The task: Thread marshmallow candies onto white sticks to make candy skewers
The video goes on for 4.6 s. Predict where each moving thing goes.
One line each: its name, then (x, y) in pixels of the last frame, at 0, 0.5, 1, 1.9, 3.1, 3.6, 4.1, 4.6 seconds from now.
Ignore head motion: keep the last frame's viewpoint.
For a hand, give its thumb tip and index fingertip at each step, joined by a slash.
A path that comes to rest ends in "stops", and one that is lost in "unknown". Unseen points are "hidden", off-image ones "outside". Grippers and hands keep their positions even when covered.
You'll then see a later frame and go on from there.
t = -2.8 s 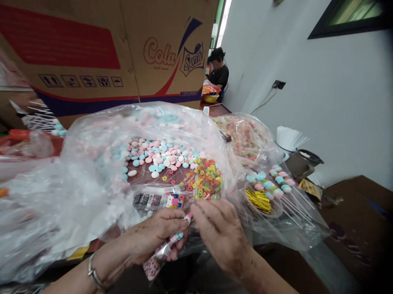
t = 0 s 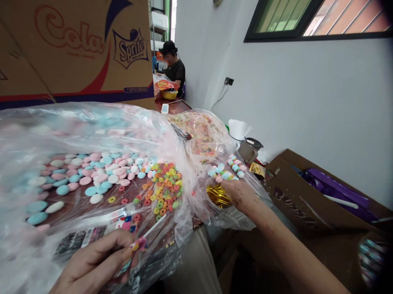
wrapped marshmallow skewer: hidden (132, 264) (132, 260) hidden (104, 230) hidden hidden hidden
printed clear candy sleeve: hidden hidden hidden hidden hidden (90, 247) (90, 247) (112, 239)
gold twist tie: hidden (216, 183) (140, 229) hidden hidden hidden hidden hidden
right hand: (227, 188)/(220, 183) (219, 185)/(214, 189) (149, 229)/(151, 245) (147, 223)/(141, 228) (126, 221)/(124, 233) outside (104, 271)/(111, 289) (114, 271)/(119, 290)

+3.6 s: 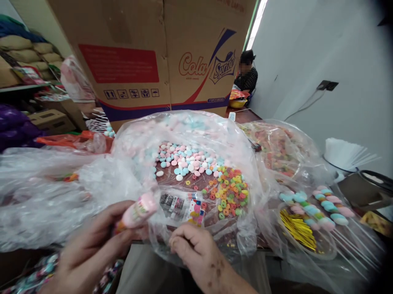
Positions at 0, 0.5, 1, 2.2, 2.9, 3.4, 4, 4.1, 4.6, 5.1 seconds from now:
pastel marshmallow skewer: (332, 204) (332, 204) (332, 204) (332, 204) (332, 204) (335, 205) (347, 212) (331, 215) (253, 217) (248, 216)
printed clear candy sleeve: (183, 209) (183, 209) (186, 211) (207, 223) (212, 220) (214, 222) (213, 224) (211, 221) (193, 220) (190, 222)
right hand: (173, 239)/(174, 252) (194, 230)/(195, 246) (199, 235)/(199, 251) (232, 214)/(238, 234) (345, 224)/(345, 233) (361, 236)/(356, 241) outside/(378, 249) (380, 248)/(363, 244) (300, 231)/(283, 226) (299, 228)/(285, 222)

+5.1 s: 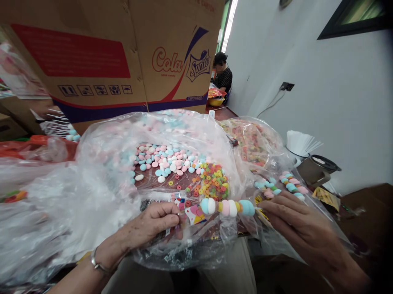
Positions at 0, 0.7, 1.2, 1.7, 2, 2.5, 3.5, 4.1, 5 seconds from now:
pastel marshmallow skewer: (227, 207) (225, 213) (227, 217) (215, 219) (210, 230) (204, 233) (190, 249) (191, 264) (182, 253)
printed clear candy sleeve: (172, 224) (172, 227) (168, 225) (172, 235) (168, 246) (167, 257) (177, 253) (185, 261) (183, 251)
left hand: (183, 217)/(182, 227) (180, 214)/(180, 228) (180, 211)/(178, 228) (187, 228)/(178, 242) (194, 235)/(188, 242) (202, 250)/(200, 241) (204, 276)/(203, 233) (214, 245)/(205, 245) (194, 213)/(193, 224)
right hand: (269, 211)/(257, 208) (266, 214)/(254, 214) (267, 217)/(256, 216) (253, 216)/(244, 219) (247, 220)/(243, 225) (234, 215)/(233, 225) (220, 232)/(219, 245) (213, 223)/(210, 222) (188, 216)/(192, 224)

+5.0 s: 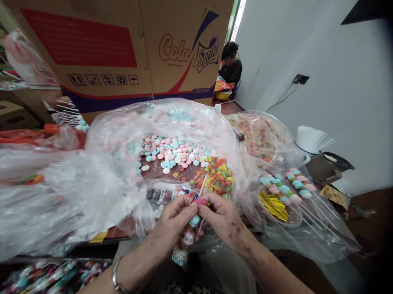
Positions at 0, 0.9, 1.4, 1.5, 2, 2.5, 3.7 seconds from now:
pastel marshmallow skewer: (187, 237) (172, 243) (194, 249) (204, 230) (188, 228) (191, 238) (192, 242)
printed clear candy sleeve: (187, 237) (172, 243) (194, 249) (204, 230) (188, 228) (191, 238) (192, 242)
left hand: (199, 203)/(197, 213) (202, 218)/(192, 233) (211, 242)/(204, 247) (211, 238)/(210, 241) (196, 220)/(191, 234) (200, 222)/(193, 238) (201, 227)/(195, 244)
right hand: (192, 205)/(197, 213) (213, 206)/(206, 208) (207, 237)/(212, 239) (208, 236)/(216, 242) (273, 201)/(273, 205) (277, 199)/(275, 206) (277, 199)/(274, 205)

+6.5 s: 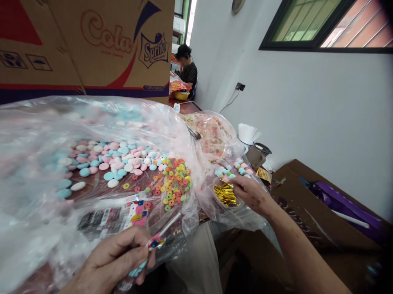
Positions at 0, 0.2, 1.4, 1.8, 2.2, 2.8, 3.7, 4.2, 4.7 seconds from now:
pastel marshmallow skewer: (135, 270) (144, 269) (137, 258) (127, 261) (124, 268) (115, 249) (103, 221) hidden hidden
printed clear candy sleeve: (135, 270) (144, 269) (137, 258) (127, 261) (124, 268) (115, 249) (103, 221) hidden hidden
gold twist tie: (228, 183) (189, 202) (150, 221) (149, 222) hidden hidden (106, 249) hidden hidden
left hand: (153, 245)/(150, 265) (164, 232)/(160, 247) (154, 220)/(146, 224) (161, 224)/(155, 228) (162, 254)/(162, 256) (161, 210)/(170, 207) (103, 247)/(114, 230) unknown
right hand: (234, 186)/(228, 188) (200, 199)/(195, 204) (158, 221)/(159, 235) (154, 233)/(149, 229) (156, 246)/(151, 248) (174, 191)/(169, 202) (108, 248)/(112, 257) outside outside

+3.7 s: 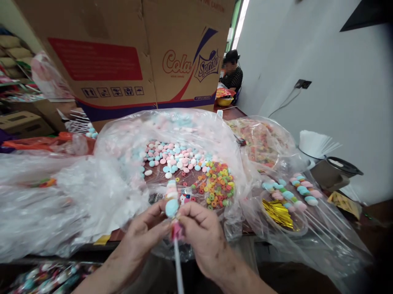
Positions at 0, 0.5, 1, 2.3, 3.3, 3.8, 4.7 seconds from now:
mostly blue marshmallow skewer: (303, 191) (303, 191) (303, 191) (303, 191) (303, 191) (306, 190) (253, 209)
printed clear candy sleeve: hidden (171, 206) (171, 206) (184, 212) hidden hidden (188, 222)
right hand: (175, 221)/(177, 229) (131, 276)/(132, 285) (153, 268)/(151, 278) (198, 205)/(194, 207) (310, 202)/(296, 198) (320, 212)/(317, 212) (298, 225)/(285, 220)

